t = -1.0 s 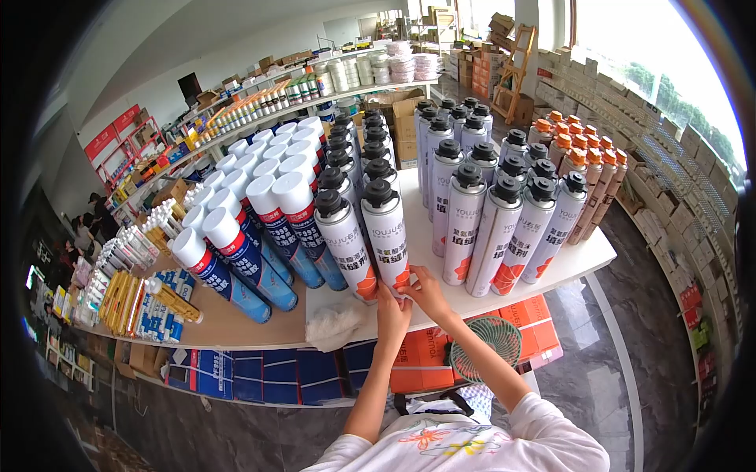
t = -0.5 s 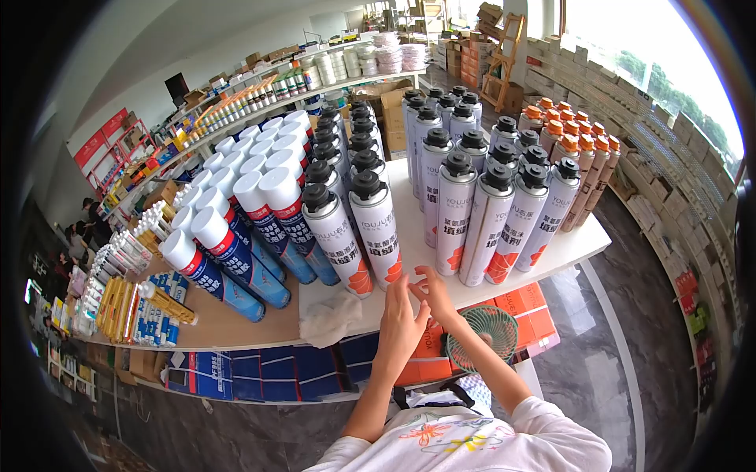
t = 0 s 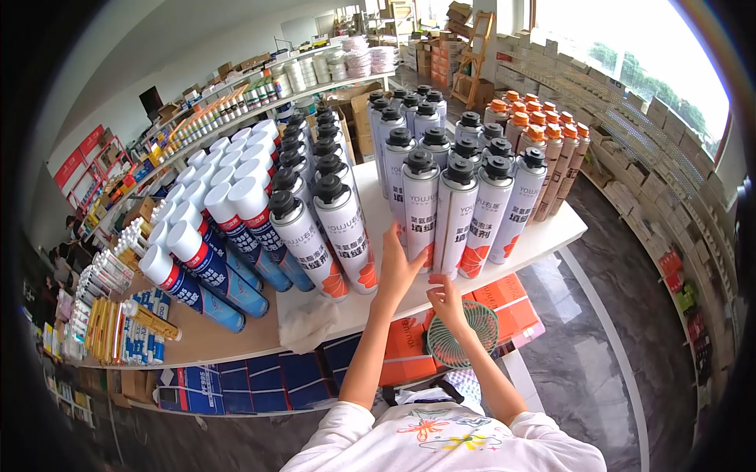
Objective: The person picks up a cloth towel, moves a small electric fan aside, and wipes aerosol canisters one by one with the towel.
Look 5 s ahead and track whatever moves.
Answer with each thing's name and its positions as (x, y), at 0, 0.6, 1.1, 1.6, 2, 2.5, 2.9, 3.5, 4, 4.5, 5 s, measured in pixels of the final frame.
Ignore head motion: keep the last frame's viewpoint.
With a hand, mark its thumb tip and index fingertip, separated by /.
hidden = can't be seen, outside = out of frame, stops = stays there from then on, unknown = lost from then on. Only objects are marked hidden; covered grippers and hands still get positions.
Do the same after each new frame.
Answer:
white aerosol canister with black cap: (421, 214) (420, 214) (411, 223) (396, 245) stops
off-white cloth towel: (307, 324) (307, 324) (307, 324) (307, 324) (307, 324) (314, 315) (338, 322) (364, 314) (369, 311) (398, 328) (416, 339)
left hand: (424, 250)/(397, 221) (430, 252)/(409, 231) (425, 266)/(402, 245) (413, 290)/(392, 263) (376, 304)/(368, 287) (322, 330)/(312, 309) (330, 322)/(319, 307) (356, 307)/(343, 295) (349, 319)/(347, 302) (354, 327)/(355, 308) (399, 363)/(399, 321)
right hand: (430, 293)/(433, 279) (427, 297)/(428, 285) (424, 301)/(425, 288) (422, 304)/(420, 294) (426, 302)/(423, 294) (424, 299)/(419, 297) (389, 319)/(392, 299) (371, 368)/(373, 316) (383, 348)/(378, 313) (424, 332)/(414, 312) (425, 333)/(415, 318)

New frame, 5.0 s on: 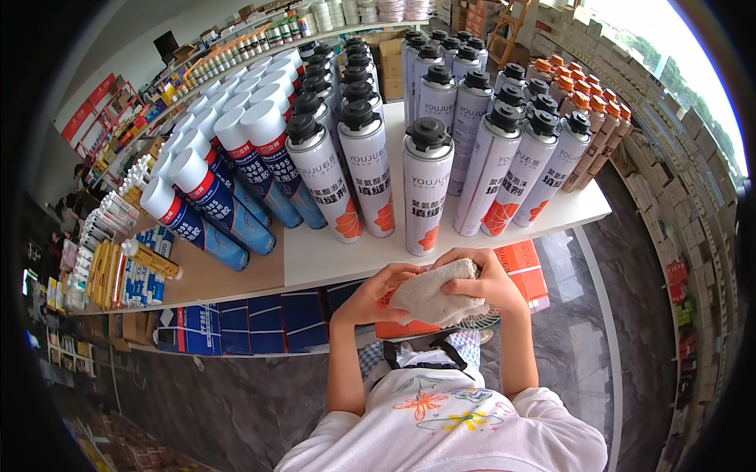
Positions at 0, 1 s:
off-white cloth towel: (435, 294) (403, 294)
right hand: (447, 288)/(437, 270) (443, 262)/(439, 245)

